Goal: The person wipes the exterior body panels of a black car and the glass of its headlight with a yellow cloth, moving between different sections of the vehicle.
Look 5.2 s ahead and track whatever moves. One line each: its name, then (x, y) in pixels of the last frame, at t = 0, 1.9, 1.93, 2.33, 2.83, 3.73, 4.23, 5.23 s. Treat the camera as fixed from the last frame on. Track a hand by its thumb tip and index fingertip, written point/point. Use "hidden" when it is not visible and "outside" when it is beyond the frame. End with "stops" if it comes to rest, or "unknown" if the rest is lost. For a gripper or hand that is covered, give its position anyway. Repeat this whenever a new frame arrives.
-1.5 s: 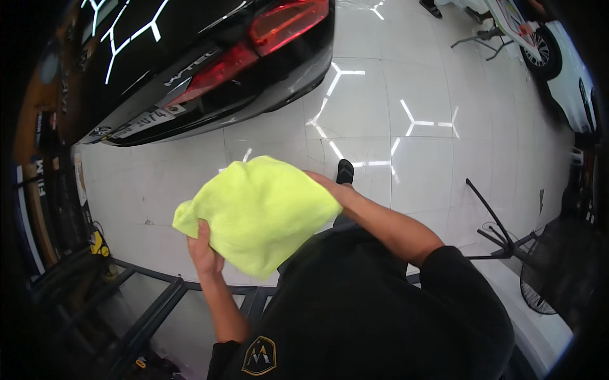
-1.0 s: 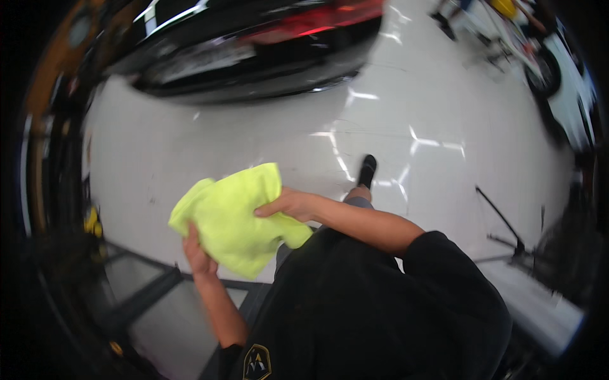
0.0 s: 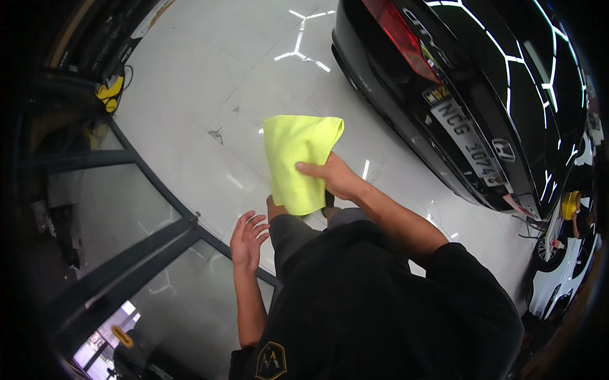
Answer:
yellow microfiber cloth: (299, 160) (333, 121) (331, 120) (329, 115) (323, 112) (350, 110) (344, 95) (337, 76)
left hand: (241, 218)/(254, 213) (330, 93)/(347, 90) (329, 92)/(347, 90) (316, 86)/(332, 85) (277, 41)/(279, 41) (298, 92)/(302, 95) (295, 88)/(304, 96) (296, 89)/(307, 95)
right hand: (299, 164)/(293, 152) (334, 123)/(337, 125) (333, 123)/(336, 124) (330, 119)/(334, 120) (327, 118)/(330, 118) (359, 112)/(361, 119) (348, 94)/(353, 102) (327, 74)/(331, 69)

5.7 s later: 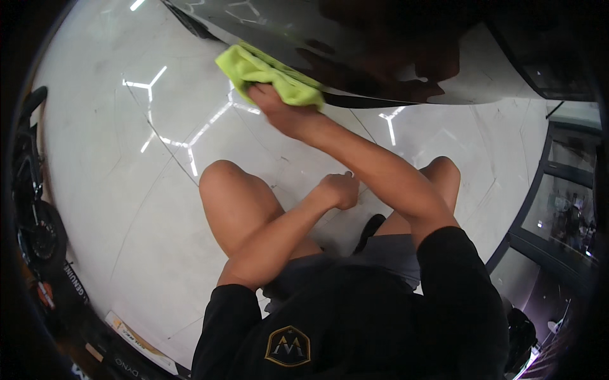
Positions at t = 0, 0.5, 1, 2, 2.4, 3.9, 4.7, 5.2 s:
yellow microfiber cloth: (266, 74) (251, 75) (255, 81) (433, 173) (445, 176) (433, 183) (438, 110) (435, 113)
left hand: (347, 197)/(357, 172) (344, 189)/(352, 173) (336, 180)/(343, 162) (407, 170)/(402, 139) (440, 200)/(433, 158) (414, 215)/(415, 209) (436, 139)/(436, 133) (441, 144)/(440, 138)
right hand: (272, 106)/(258, 98) (261, 100)/(249, 89) (257, 95)/(258, 89) (459, 173)/(451, 164) (458, 178)/(449, 162) (446, 182)/(441, 168) (433, 106)/(438, 99) (432, 100)/(435, 93)

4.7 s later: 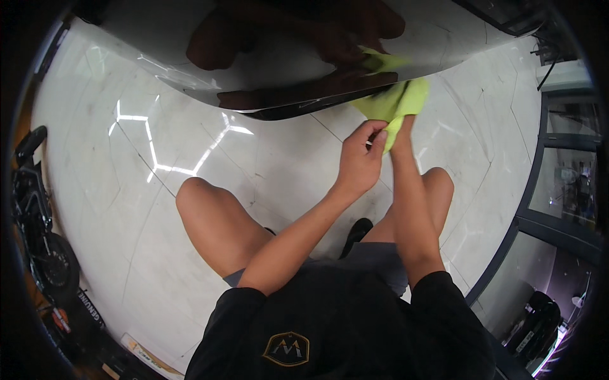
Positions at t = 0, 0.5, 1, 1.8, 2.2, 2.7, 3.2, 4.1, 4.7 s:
yellow microfiber cloth: (394, 103) (393, 106) (309, 135) (275, 171) (300, 171) (288, 157) (264, 138) (427, 109) (443, 157)
left hand: (386, 134)/(387, 128) (396, 138)/(396, 132) (287, 196)/(285, 192) (310, 192)/(301, 174) (309, 173)/(295, 149) (307, 159)/(289, 136) (294, 131)/(285, 115) (454, 127)/(444, 111) (405, 193)/(402, 160)
right hand: (394, 100)/(401, 91) (395, 93)/(397, 85) (293, 137)/(303, 122) (285, 194)/(294, 169) (330, 177)/(326, 162) (350, 147)/(335, 138) (340, 172)/(328, 158) (408, 128)/(390, 126) (491, 156)/(471, 146)

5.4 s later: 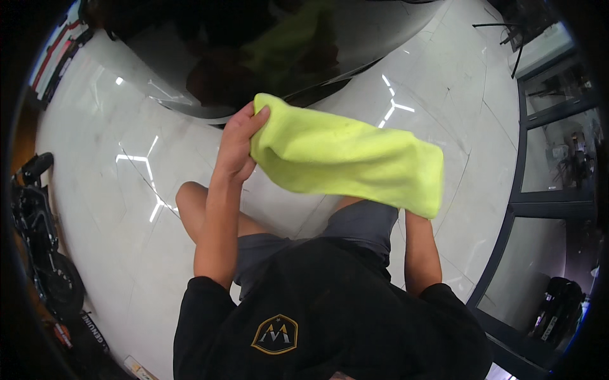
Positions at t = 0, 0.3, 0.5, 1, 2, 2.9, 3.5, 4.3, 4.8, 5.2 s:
yellow microfiber cloth: (347, 157) (323, 124) (311, 125) (324, 113) (322, 160) (341, 148) (267, 133) (198, 130) (191, 135) (235, 137)
left hand: (265, 107)/(278, 104) (229, 98)/(237, 94) (216, 89)/(219, 86) (185, 77)/(185, 73) (352, 117)/(328, 115) (324, 155)/(322, 135) (309, 198)/(306, 184) (303, 206)/(301, 186) (303, 205)/(301, 186) (299, 206)/(297, 183)
right hand: (437, 155)/(416, 143) (441, 147)/(428, 137) (440, 146)/(421, 138) (485, 187)/(489, 169) (359, 212)/(351, 210) (351, 134)/(343, 131) (277, 145)/(265, 142) (205, 145)/(198, 141) (194, 149)/(191, 142) (250, 147)/(243, 142)

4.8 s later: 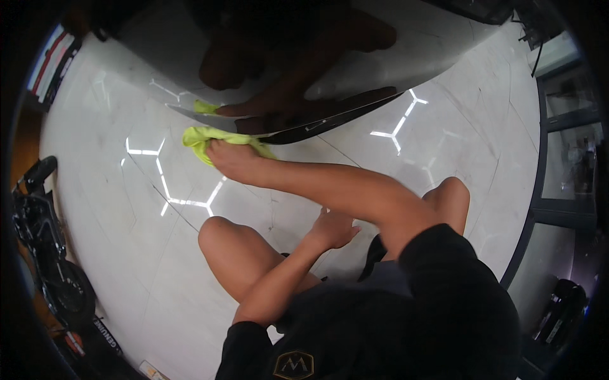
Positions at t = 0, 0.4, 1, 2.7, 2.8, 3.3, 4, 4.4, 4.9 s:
yellow microfiber cloth: (217, 141) (281, 149) (455, 97) (582, 255) (585, 249) (594, 180) (576, 113) (549, 51) outside
left hand: (357, 227)/(353, 204) (352, 228)/(347, 200) (357, 227)/(349, 199) (494, 378)/outside (502, 367)/(493, 372) (583, 146)/(576, 151) (525, 2)/(520, 4) (518, 15)/(516, 19) outside
right hand: (221, 159)/(217, 151) (301, 162)/(293, 155) (465, 122)/(463, 107) (589, 242)/(586, 242) (590, 237)/(588, 237) (595, 174)/(593, 172) (576, 110)/(574, 112) (548, 45)/(548, 48) outside

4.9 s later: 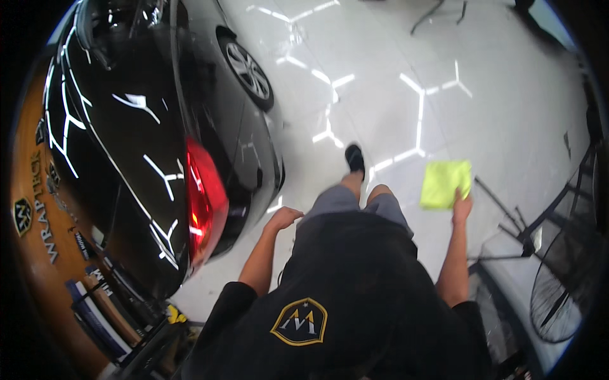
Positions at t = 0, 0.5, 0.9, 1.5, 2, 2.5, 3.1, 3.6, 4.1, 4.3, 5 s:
yellow microfiber cloth: (445, 183) (435, 107) outside outside outside hidden hidden hidden hidden hidden hidden
left hand: (295, 218)/(295, 216) (265, 60)/(266, 64) (266, 35)/(269, 40) outside outside unknown
right hand: (455, 188)/(456, 187) (432, 99)/(436, 102) outside outside outside unknown

